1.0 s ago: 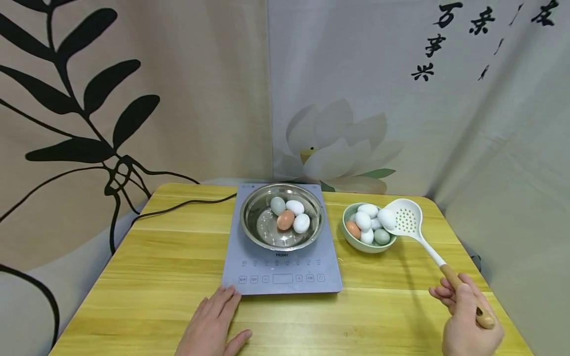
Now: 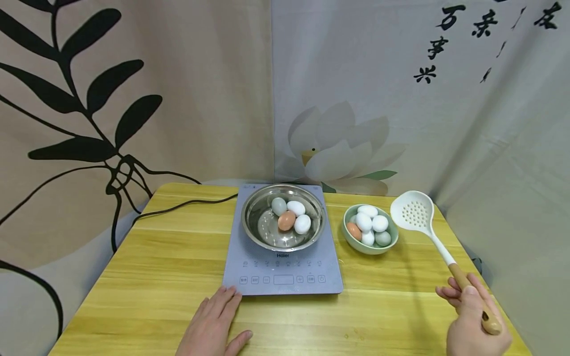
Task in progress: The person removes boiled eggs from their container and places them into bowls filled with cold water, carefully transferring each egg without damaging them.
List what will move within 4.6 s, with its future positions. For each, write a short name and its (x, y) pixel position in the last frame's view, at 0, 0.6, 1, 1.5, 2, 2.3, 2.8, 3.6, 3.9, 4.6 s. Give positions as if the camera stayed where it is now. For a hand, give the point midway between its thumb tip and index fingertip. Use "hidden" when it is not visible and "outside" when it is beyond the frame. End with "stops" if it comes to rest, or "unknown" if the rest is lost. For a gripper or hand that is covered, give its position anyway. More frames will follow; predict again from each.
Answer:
white slotted spoon with wooden handle: (441, 247) (390, 228) (337, 224) (321, 230) (310, 244) (308, 247) (310, 245) (333, 236) (374, 232) (446, 255)
brown egg: (287, 221) (287, 221) (287, 221) (283, 224) (274, 239) (270, 237) (266, 234) (282, 217) (325, 205) (401, 220)
right hand: (465, 276) (426, 259) (360, 258) (333, 268) (328, 280) (327, 282) (337, 272) (369, 247) (413, 248) (487, 278)

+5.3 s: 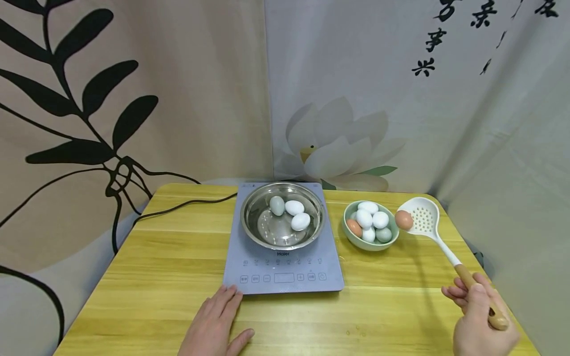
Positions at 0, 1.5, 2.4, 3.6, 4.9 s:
white slotted spoon with wooden handle: (447, 251) (444, 248) (344, 226) (319, 233) (332, 224)
brown egg: (403, 221) (367, 235) stops
white egg: (300, 222) (300, 222) (300, 222) (291, 235) (282, 213)
right hand: (470, 275) (461, 277) (374, 262) (337, 268) (369, 229)

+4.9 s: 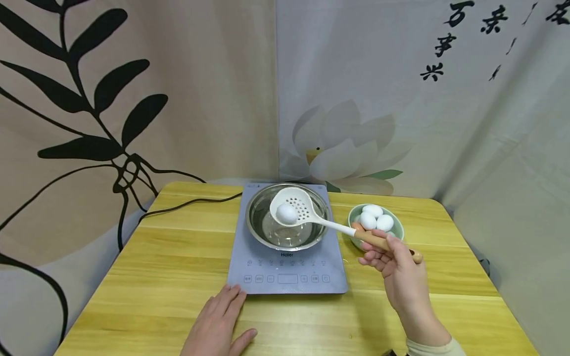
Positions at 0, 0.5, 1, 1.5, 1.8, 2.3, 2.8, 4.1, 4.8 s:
white slotted spoon with wooden handle: (338, 226) (418, 233) (457, 254) (444, 250) (431, 248) (427, 246) (431, 241) (433, 253) (355, 223)
white egg: (287, 214) (365, 206) (410, 223) (401, 223) (399, 224) (398, 222) (398, 218) (389, 235) (389, 235)
right hand: (375, 232) (462, 247) (493, 275) (465, 273) (444, 273) (432, 272) (433, 273) (440, 291) (372, 266)

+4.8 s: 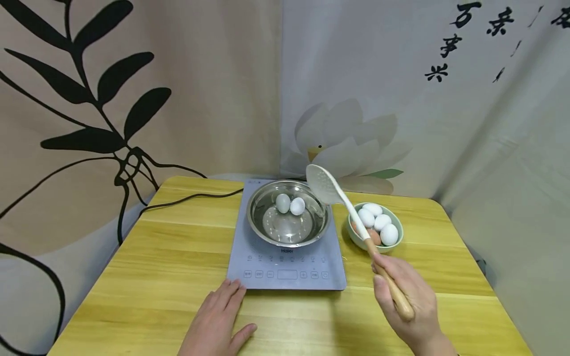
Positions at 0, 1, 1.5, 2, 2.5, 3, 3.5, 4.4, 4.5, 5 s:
white slotted spoon with wooden handle: (357, 222) (318, 238) (314, 241) (319, 237) (356, 225) (441, 242) (445, 246) (452, 243) (450, 241) (440, 245)
white egg: (297, 206) (278, 226) (270, 229) (270, 221) (303, 201) (391, 207) (397, 211) (402, 216) (398, 221) (398, 221)
right hand: (373, 265) (335, 277) (338, 271) (353, 244) (396, 238) (481, 262) (489, 267) (464, 271) (461, 272) (446, 279)

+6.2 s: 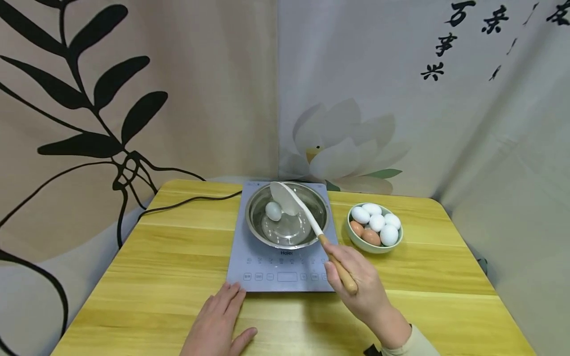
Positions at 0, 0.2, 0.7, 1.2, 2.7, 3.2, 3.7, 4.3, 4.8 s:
white slotted spoon with wooden handle: (313, 222) (308, 228) (315, 238) (318, 237) (443, 231) (456, 233) (465, 231) (467, 234) (449, 237)
grey-green egg: (273, 211) (268, 217) (267, 227) (270, 220) (389, 204) (386, 209) stops
right hand: (321, 257) (319, 264) (339, 262) (356, 245) (479, 245) (485, 252) (498, 256) (512, 259) (482, 250)

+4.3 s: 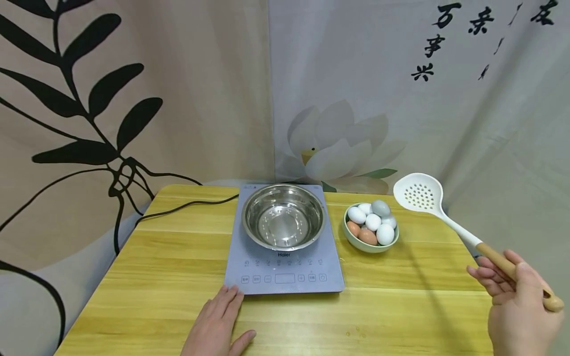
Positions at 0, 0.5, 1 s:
white slotted spoon with wooden handle: (460, 230) (444, 234) (423, 237)
right hand: (504, 254) (476, 246) (448, 248)

